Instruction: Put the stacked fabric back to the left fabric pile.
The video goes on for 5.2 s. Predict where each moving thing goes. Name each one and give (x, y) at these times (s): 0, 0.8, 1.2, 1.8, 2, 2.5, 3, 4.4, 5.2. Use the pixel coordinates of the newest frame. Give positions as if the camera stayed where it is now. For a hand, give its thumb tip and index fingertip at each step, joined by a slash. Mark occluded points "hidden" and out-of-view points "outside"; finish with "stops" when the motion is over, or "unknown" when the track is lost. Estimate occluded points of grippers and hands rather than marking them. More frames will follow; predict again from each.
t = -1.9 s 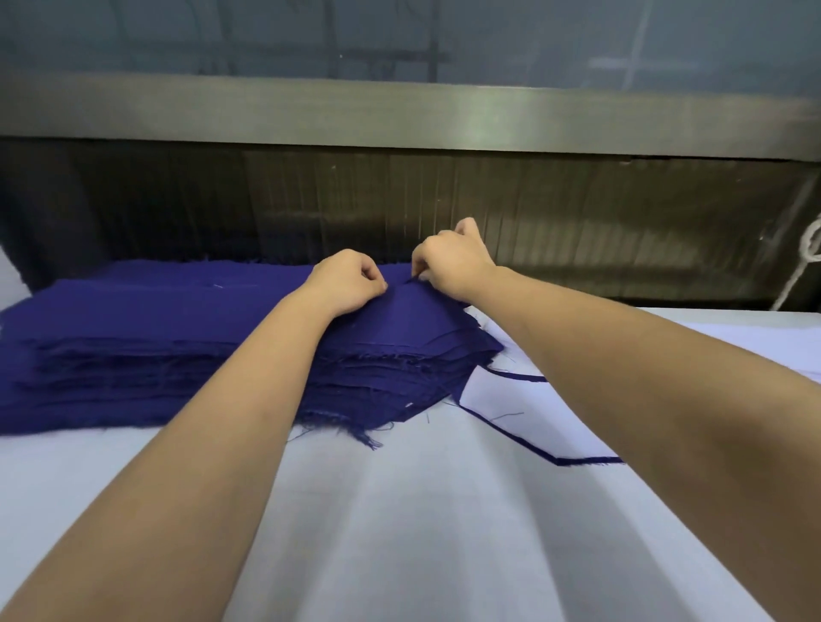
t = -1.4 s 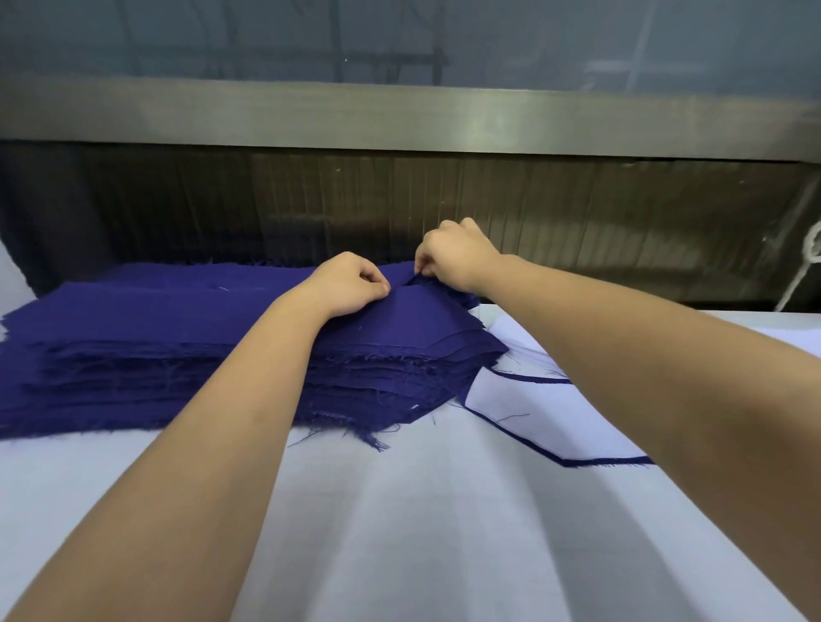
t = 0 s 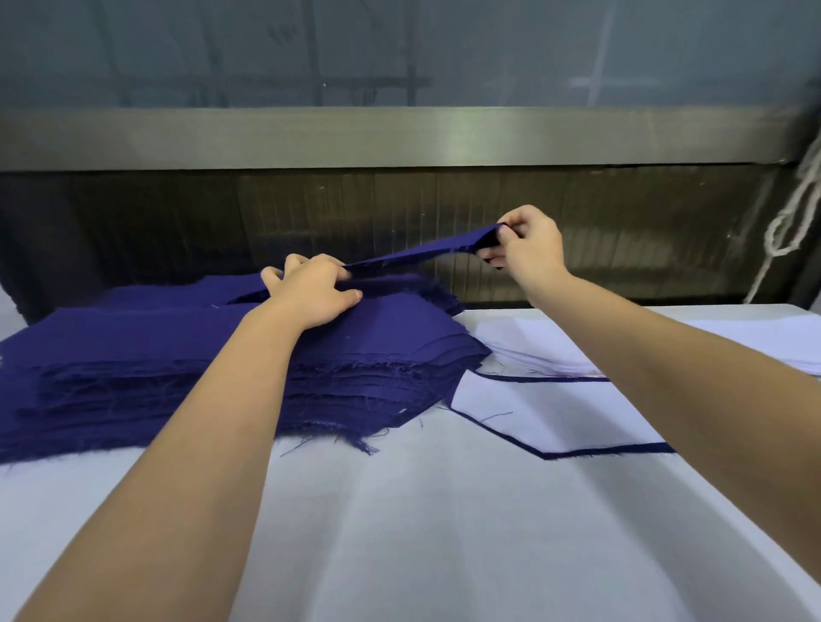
dark blue fabric piece: (372, 264) (569, 348) (649, 369) (651, 392) (661, 394) (676, 385) (697, 411) (711, 433) (717, 437)
left hand: (360, 289)/(352, 277) (476, 353)/(524, 349) (467, 342)/(538, 333) (465, 368)/(492, 371) (463, 356)/(491, 361) (448, 343)/(469, 344) (475, 380)/(476, 366) (456, 396)/(480, 389) (463, 405)/(499, 402)
right hand: (507, 226)/(500, 225) (744, 341)/(724, 335) (808, 365)/(776, 352) (818, 362)/(772, 352) (819, 351)/(780, 364) outside/(803, 348) outside outside outside

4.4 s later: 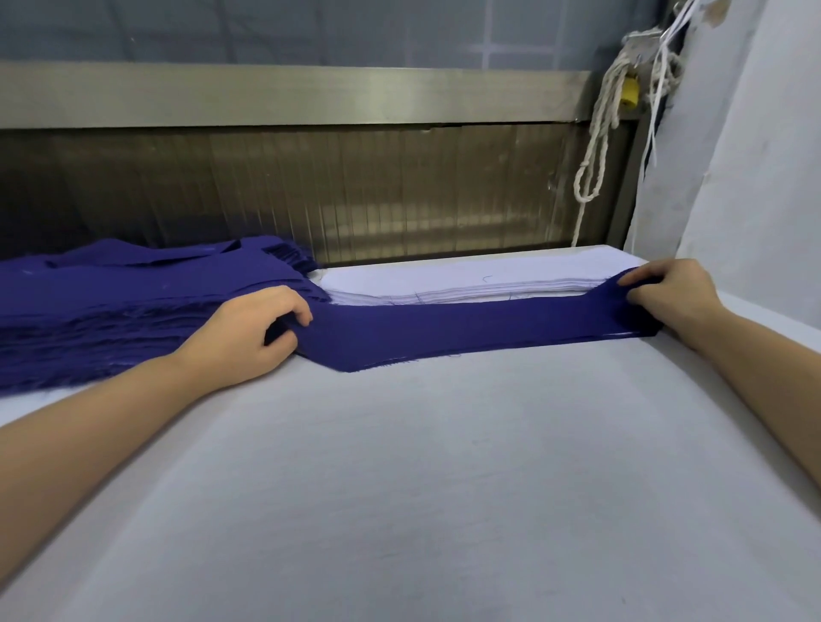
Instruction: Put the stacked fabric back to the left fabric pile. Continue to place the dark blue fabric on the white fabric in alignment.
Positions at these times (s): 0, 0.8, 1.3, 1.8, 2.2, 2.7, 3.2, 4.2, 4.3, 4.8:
dark blue fabric piece: (468, 327) (472, 329) (471, 328) (471, 328) (468, 331) (452, 310) (284, 248) outside outside outside
left hand: (282, 333)/(302, 323) (289, 340)/(324, 335) (318, 330)/(305, 340) (317, 327)/(337, 305) (316, 329)/(334, 296) (296, 284)/(308, 252) (123, 244)/(132, 217) outside outside outside
right hand: (638, 295)/(618, 286) (646, 293)/(622, 288) (627, 299)/(624, 297) (626, 300)/(615, 295) (635, 296)/(625, 262) (634, 286)/(605, 282) (505, 253)/(503, 231) (285, 265)/(284, 260) (278, 263)/(277, 259) (253, 240)/(240, 222)

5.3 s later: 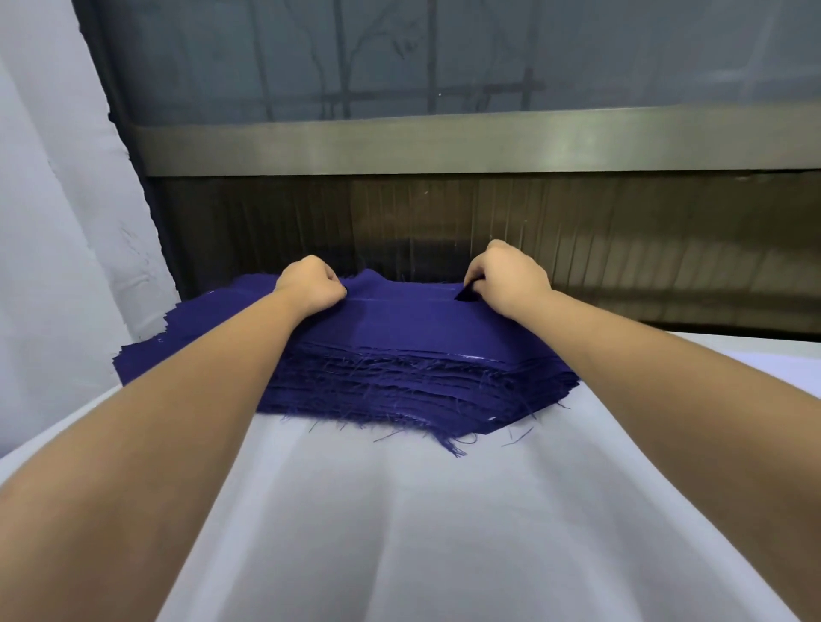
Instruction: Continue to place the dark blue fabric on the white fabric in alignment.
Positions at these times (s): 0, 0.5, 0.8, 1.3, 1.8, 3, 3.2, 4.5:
dark blue fabric piece: (375, 286) (405, 281) (408, 285) (425, 278) (477, 248) (526, 272) (516, 242) (606, 328)
left hand: (339, 288)/(343, 295) (375, 285)/(382, 296) (382, 284)/(388, 295) (406, 291)/(401, 302) (413, 256)/(400, 259) (515, 246)/(526, 259) (506, 193)/(511, 195) (471, 273)/(483, 271)
right hand: (474, 277)/(463, 277) (516, 241)/(504, 241) (531, 232)/(520, 229) (584, 224)/(570, 221) (616, 255)/(609, 248) (550, 272)/(583, 204) (502, 289)/(542, 231) outside/(802, 328)

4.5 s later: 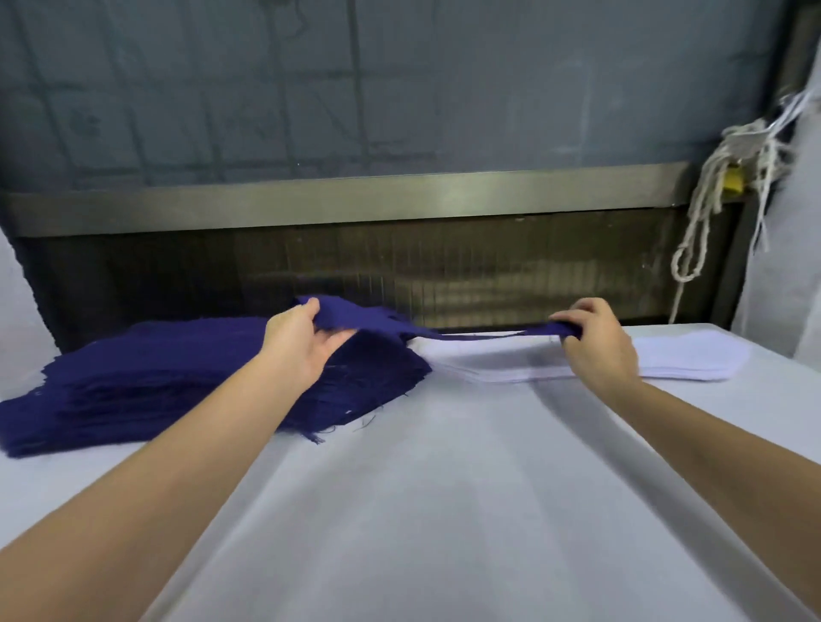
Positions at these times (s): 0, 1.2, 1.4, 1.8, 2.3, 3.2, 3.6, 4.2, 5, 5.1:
dark blue fabric piece: (423, 332) (541, 429) (540, 430) (556, 431) (609, 411) (618, 426) stops
white fabric piece: (552, 355) (552, 355) (552, 355) (552, 355) (552, 355) (593, 353) (590, 352) (591, 346) (559, 355) (554, 354)
left hand: (321, 302)/(332, 300) (369, 418)/(382, 412) (370, 422)/(399, 414) (390, 428)/(421, 419) (431, 413)/(457, 408) (462, 335)/(467, 339) (455, 354)/(465, 352) (470, 301)/(468, 321) (438, 345)/(434, 322) (434, 351)/(430, 330)
right hand: (571, 331)/(551, 318) (673, 383)/(667, 390) (646, 381)/(658, 396) (629, 371)/(644, 379) (471, 362)/(471, 352) (480, 342)/(478, 341) (490, 353)/(479, 344) (509, 340)/(503, 321) (621, 343)/(613, 332) (639, 352)/(632, 330)

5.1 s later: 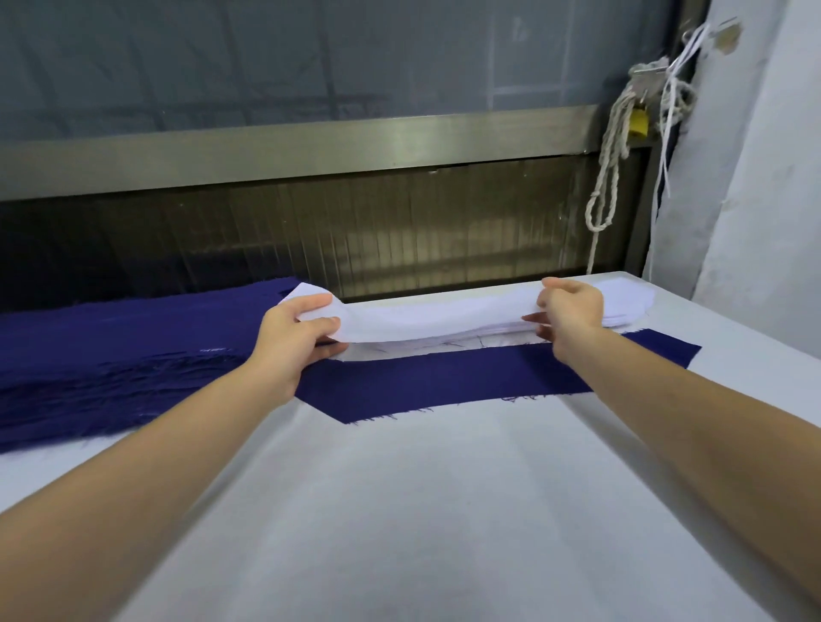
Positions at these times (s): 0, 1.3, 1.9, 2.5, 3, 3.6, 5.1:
white fabric piece: (468, 313) (474, 370) (475, 374) (481, 373) stops
left hand: (335, 321)/(332, 297) (315, 364)/(325, 346) (319, 384)/(329, 363) (320, 386)/(328, 362) (308, 378)/(328, 365) (309, 377)/(325, 361) (290, 376)/(323, 369)
right hand: (547, 304)/(542, 283) (622, 341)/(600, 323) (627, 340)/(605, 337) (636, 336)/(613, 323) (645, 336)/(621, 322) (638, 337)/(621, 324) (655, 340)/(622, 333)

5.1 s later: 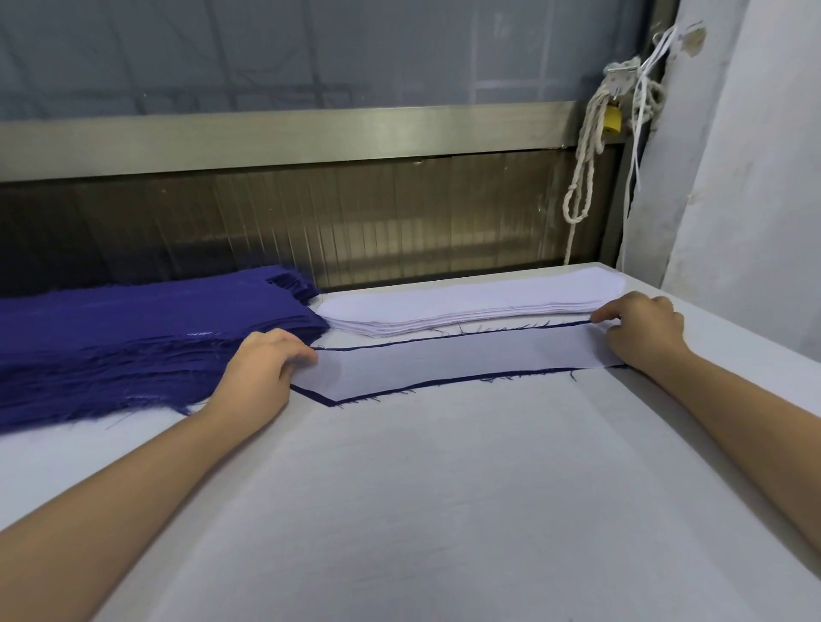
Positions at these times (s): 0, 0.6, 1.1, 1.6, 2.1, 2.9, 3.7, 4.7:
white fabric piece: (464, 296) (464, 296) (464, 296) (498, 293) (501, 290) (466, 297) (468, 299) (474, 296)
left hand: (278, 360)/(310, 353) (284, 318)/(322, 304) (366, 309)/(372, 297) (395, 309)/(398, 307) (371, 287)/(376, 286) (356, 273)/(365, 274) (352, 291)/(356, 291) (367, 307)/(379, 297)
right hand: (625, 324)/(595, 318) (537, 311)/(518, 301) (441, 301)/(440, 310) (430, 299)/(421, 303) (428, 290)/(429, 294) (494, 278)/(476, 270) (558, 269)/(553, 263) (588, 248)/(570, 248)

